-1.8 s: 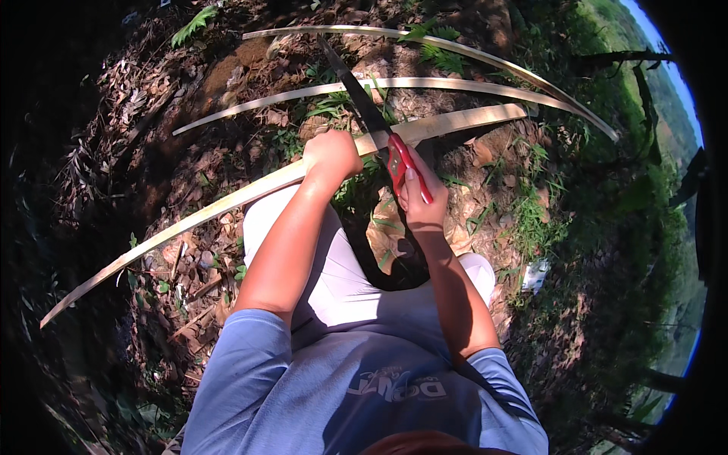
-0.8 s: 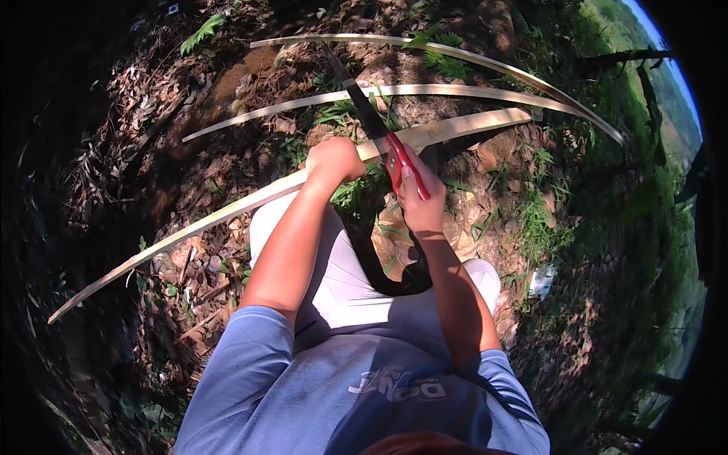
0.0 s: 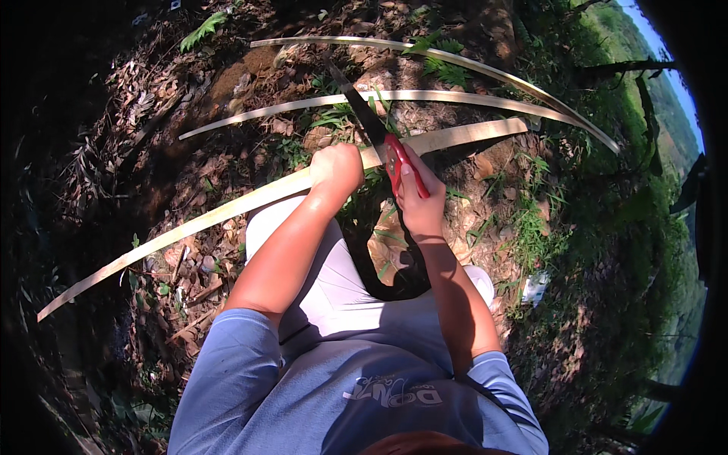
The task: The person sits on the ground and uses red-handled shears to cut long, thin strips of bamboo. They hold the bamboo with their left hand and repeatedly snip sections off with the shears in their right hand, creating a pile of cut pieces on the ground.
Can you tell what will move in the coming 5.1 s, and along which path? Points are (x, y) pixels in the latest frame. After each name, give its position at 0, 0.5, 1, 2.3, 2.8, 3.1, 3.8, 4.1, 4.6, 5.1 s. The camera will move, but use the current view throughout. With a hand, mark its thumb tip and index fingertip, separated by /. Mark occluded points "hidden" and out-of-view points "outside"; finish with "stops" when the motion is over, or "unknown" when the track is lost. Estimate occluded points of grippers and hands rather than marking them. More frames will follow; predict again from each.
red-handled hand saw: (374, 129) (419, 227) (373, 137) (383, 161) (408, 211) (366, 127) (402, 193) (365, 127) (416, 237) (364, 125)
right hand: (399, 170)/(399, 153) (453, 285)/(452, 264) (403, 182)/(402, 164) (423, 222)/(421, 203) (442, 271)/(441, 250) (396, 171)/(397, 152) (445, 257)/(442, 237) (399, 172)/(399, 153) (454, 304)/(454, 283) (390, 163)/(389, 144)

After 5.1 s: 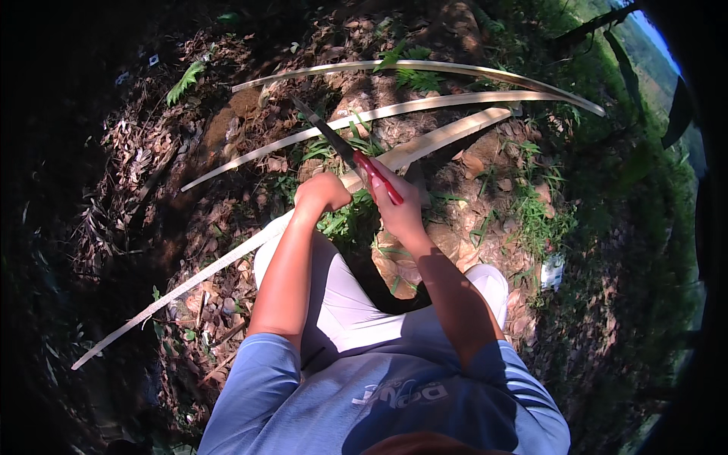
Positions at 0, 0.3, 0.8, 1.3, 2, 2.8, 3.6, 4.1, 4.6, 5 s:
red-handled hand saw: (346, 151) (382, 197) (387, 200) (380, 190) (363, 169) (401, 219) (440, 254) (350, 155) (427, 245) (376, 172)
left hand: (332, 199)/(329, 196) (333, 200)/(331, 199) (335, 202)/(332, 199) (332, 199)/(329, 198) (335, 198)/(331, 195) (336, 200)/(333, 200) (338, 199)/(332, 198) (341, 200)/(334, 192) (343, 203)/(338, 199) (351, 201)/(343, 195)
right hand: (377, 183)/(374, 164) (427, 251)/(424, 233) (431, 253)/(428, 231) (420, 239)/(416, 219) (405, 204)/(401, 188) (448, 273)/(447, 251) (490, 312)/(490, 288) (381, 173)/(377, 159) (473, 298)/(471, 275) (421, 205)/(415, 190)

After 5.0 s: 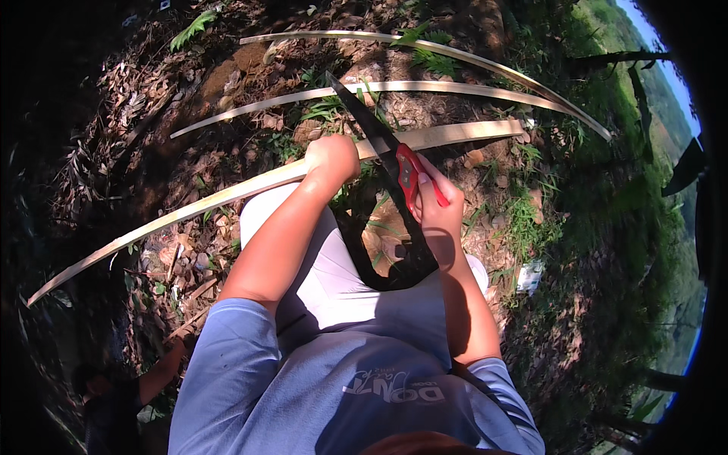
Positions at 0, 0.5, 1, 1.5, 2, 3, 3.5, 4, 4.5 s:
red-handled hand saw: (382, 140) (412, 212) (380, 142) (398, 188) (389, 160) (381, 162) (381, 162) (389, 170) (381, 153)
right hand: (423, 181)/(418, 165) (449, 273)/(448, 249) (412, 194)/(412, 174) (435, 248)/(431, 227) (423, 210)/(422, 191) (418, 207)/(417, 188) (414, 213)/(413, 194) (424, 219)/(423, 199) (413, 204)/(411, 184)

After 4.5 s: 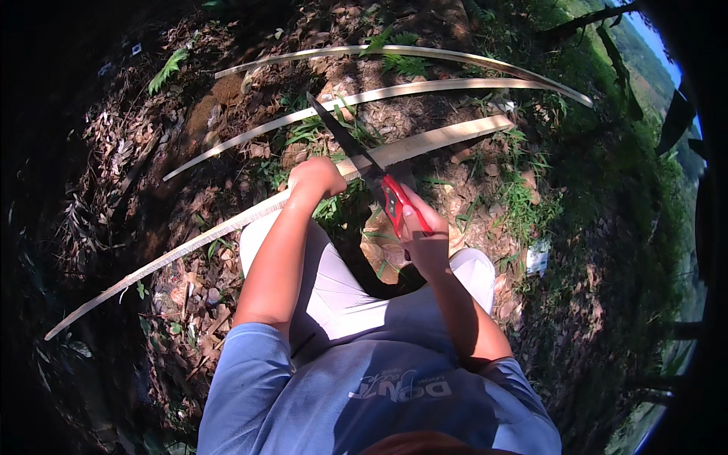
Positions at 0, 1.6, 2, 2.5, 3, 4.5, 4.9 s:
red-handled hand saw: (366, 166) (375, 175) (364, 166) (389, 179) (387, 175) (415, 206) (363, 147)
long bamboo strip: (257, 210) (263, 207) (258, 208) (279, 180) (278, 177) (292, 173) (289, 176)
left hand: (329, 186)/(323, 180) (333, 183)/(325, 178) (334, 183)/(328, 179) (362, 168)/(359, 161) (373, 171)/(359, 157) (366, 168)/(363, 156) (366, 170)/(359, 158)
right hand: (405, 211)/(401, 192) (397, 219)/(398, 194) (408, 214)/(405, 194) (439, 211)/(437, 189) (438, 207)/(432, 189) (464, 242)/(461, 221) (403, 171)/(401, 154)

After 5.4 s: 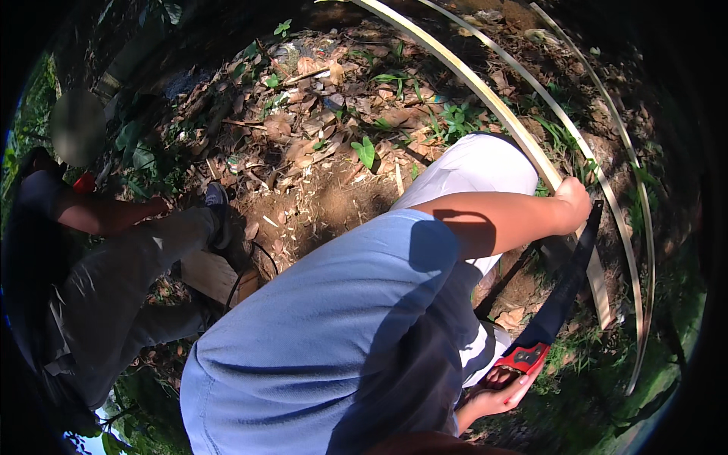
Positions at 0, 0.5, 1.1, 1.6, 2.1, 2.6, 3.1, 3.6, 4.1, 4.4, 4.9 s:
red-handled hand saw: (552, 312) (557, 300) (590, 251) (600, 210) (576, 274) (593, 237) (573, 283) (595, 224) (578, 263) (603, 198) (556, 305)
long bamboo strip: (527, 140) (505, 144) (499, 146) (498, 139) (498, 142) (502, 136) (506, 142) (498, 133) (498, 142) stops
left hand: (564, 227)/(569, 213) (557, 219)/(562, 202) (555, 206)/(554, 196) (557, 203)/(552, 186) (554, 200)/(550, 188) (555, 193)/(550, 177) (555, 194)/(551, 183) (553, 192)/(548, 175) (553, 198)/(550, 188) stops
right hand: (531, 374)/(542, 359) (530, 367)/(541, 350) (572, 311)/(583, 295) (581, 265)/(589, 252) (550, 333)/(559, 318) (564, 283)/(579, 270) (541, 331)/(561, 320) (566, 271)/(578, 258) (554, 320)/(565, 306) (586, 246)/(594, 233) (529, 369)/(540, 354)

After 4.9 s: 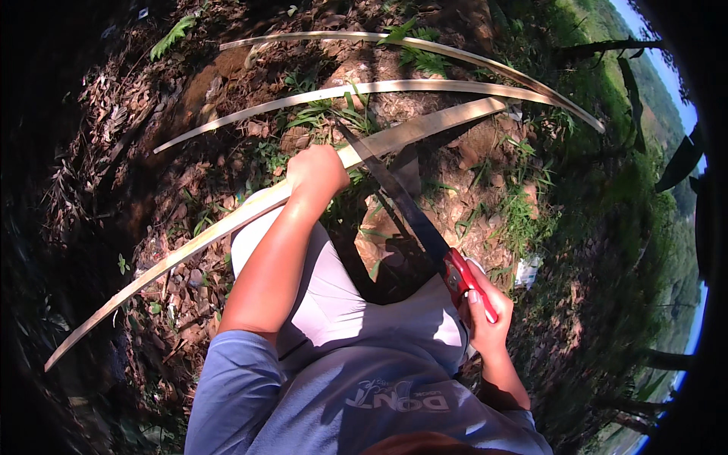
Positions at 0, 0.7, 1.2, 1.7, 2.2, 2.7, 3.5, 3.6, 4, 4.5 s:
red-handled hand saw: (422, 227) (380, 172) (435, 217) (343, 129) (409, 199) (362, 134) (349, 119) (345, 119) (417, 223) (352, 120)
left hand: (331, 175)/(324, 170) (326, 175)/(319, 167) (329, 172)/(323, 168) (332, 174)/(325, 167) (353, 172)/(342, 162) (350, 174)/(340, 159) (333, 172)/(325, 164) stops
right hand: (466, 288)/(465, 263) (424, 222)/(419, 201) (481, 265)/(477, 240) (394, 179)/(389, 157) (443, 221)/(440, 199) (413, 177)/(406, 156) (384, 158)/(382, 140) (381, 160)/(380, 140) (462, 281)/(457, 260) (382, 158)/(380, 139)

